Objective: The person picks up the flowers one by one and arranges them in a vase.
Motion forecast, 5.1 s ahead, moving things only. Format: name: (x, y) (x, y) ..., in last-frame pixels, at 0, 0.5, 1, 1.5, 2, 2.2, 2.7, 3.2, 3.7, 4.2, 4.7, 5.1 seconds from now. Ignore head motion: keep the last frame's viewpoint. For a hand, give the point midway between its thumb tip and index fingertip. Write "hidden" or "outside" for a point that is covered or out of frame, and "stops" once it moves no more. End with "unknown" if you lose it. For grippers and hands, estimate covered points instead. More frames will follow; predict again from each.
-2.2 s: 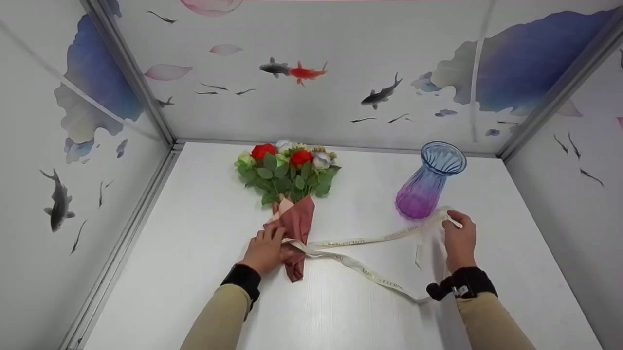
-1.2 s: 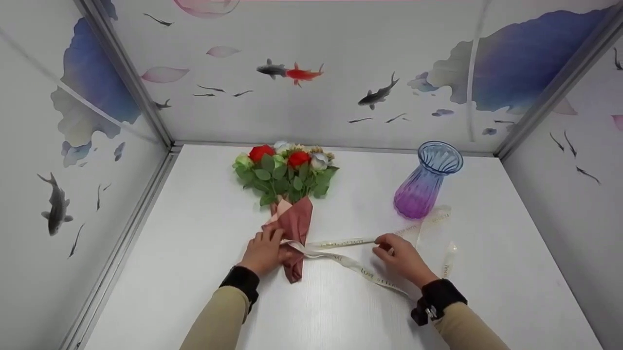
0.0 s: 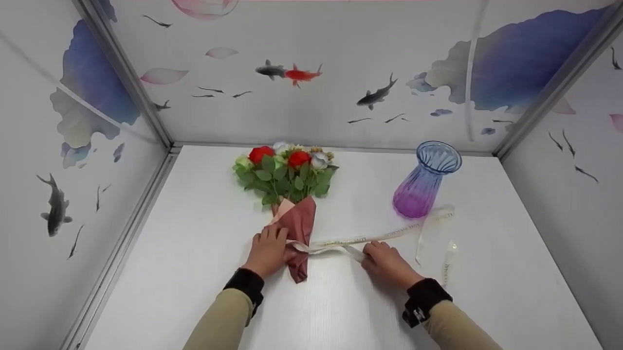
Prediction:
cream ribbon with gold lettering: (339, 244) (336, 242) (333, 243) (328, 243) (327, 242) (327, 242) (324, 245) (326, 245) (324, 250) (317, 244) stops
left hand: (298, 243) (305, 241) (309, 240) (315, 249) (321, 251) (320, 255) (325, 251) (325, 255) (317, 252) (302, 231) (291, 224) (291, 225)
right hand: (368, 260) (357, 247) (335, 255) (330, 261) (329, 264) (331, 264) (327, 263) (327, 265) (330, 266) (331, 251) (308, 281) (305, 279)

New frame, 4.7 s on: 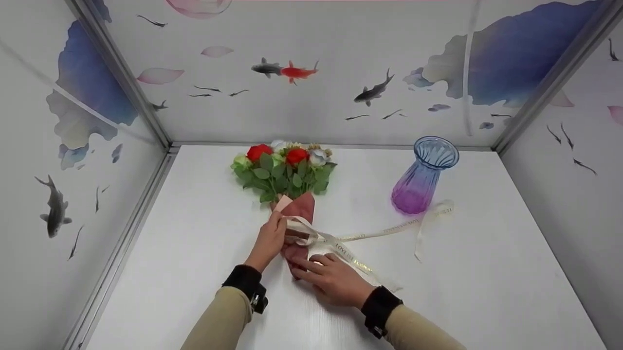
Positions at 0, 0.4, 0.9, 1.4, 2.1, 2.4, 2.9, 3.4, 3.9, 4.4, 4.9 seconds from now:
cream ribbon with gold lettering: (319, 237) (316, 237) (296, 228) (265, 230) (247, 239) (231, 248) stops
pink and maroon wrapping paper: (297, 228) (296, 230) (293, 235) (295, 230) (292, 232) (293, 232) (293, 232) (293, 232) (296, 232) (307, 232) (313, 231)
left hand: (290, 221) (290, 222) (263, 207) (212, 198) (170, 212) (183, 209) (235, 213) (275, 234) (281, 232) (294, 231) (307, 241)
right hand: (308, 278) (304, 276) (305, 274) (305, 276) (305, 275) (305, 275) (305, 275) (305, 276) (308, 275) (317, 265) (326, 259)

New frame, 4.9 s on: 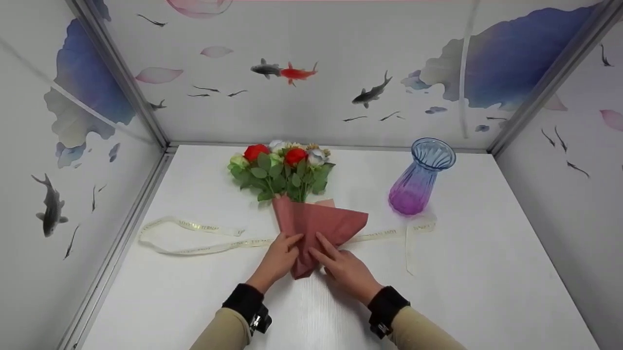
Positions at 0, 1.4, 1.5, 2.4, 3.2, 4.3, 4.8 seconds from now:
pink and maroon wrapping paper: (311, 231) (314, 231) (314, 231) (308, 235) (295, 238) stops
left hand: (305, 241) (319, 253) (317, 251) (294, 242) (266, 261) (226, 245) (262, 252)

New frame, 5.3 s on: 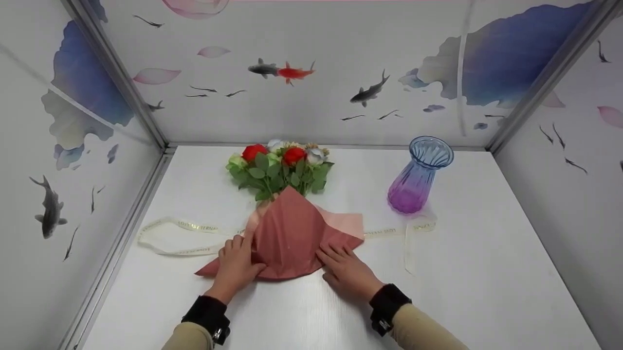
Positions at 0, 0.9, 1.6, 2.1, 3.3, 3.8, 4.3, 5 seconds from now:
pink and maroon wrapping paper: (292, 239) (300, 244) (307, 245) (306, 245) (306, 249) (303, 249) (299, 250) (306, 238)
left hand: (266, 247) (287, 251) (285, 246) (271, 269) (267, 289) (259, 288) (255, 287) (273, 271)
right hand: (325, 262) (325, 232) (336, 230) (355, 237) (369, 285) (362, 284) (355, 292) (366, 266)

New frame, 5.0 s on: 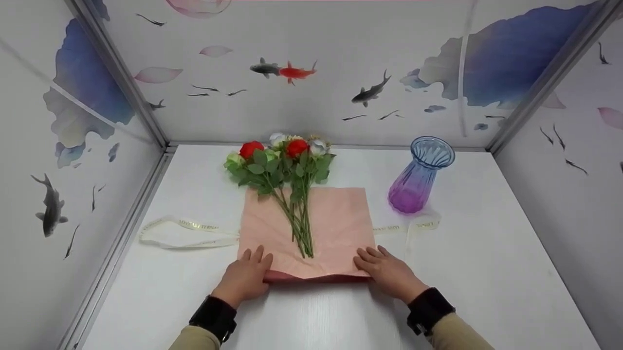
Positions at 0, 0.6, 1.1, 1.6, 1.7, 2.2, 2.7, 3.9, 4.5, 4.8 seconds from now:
left hand: (274, 269) (278, 265) (276, 284) (280, 280) (280, 279) (282, 277) (286, 274) (285, 265) (279, 255) (279, 254)
right hand: (367, 266) (366, 280) (360, 285) (364, 276) (364, 275) (365, 274) (365, 275) (366, 273) (369, 266) (367, 258)

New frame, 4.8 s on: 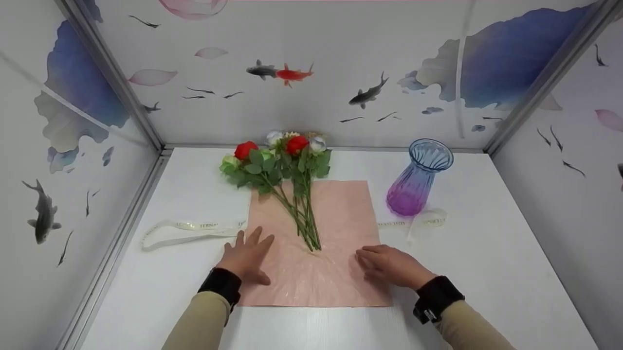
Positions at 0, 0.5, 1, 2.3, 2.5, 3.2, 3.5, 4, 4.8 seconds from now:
blue and purple glass vase: (417, 180) (417, 180) (417, 180) (415, 182) (415, 184) (403, 192) (397, 196) (392, 200) (391, 200)
left hand: (277, 258) (277, 259) (281, 242) (302, 250) (302, 250) (299, 250) (296, 251) (294, 251) (294, 226)
right hand: (366, 262) (399, 211) (439, 186) (424, 180) (422, 180) (407, 190) (400, 194) (395, 198) (394, 199)

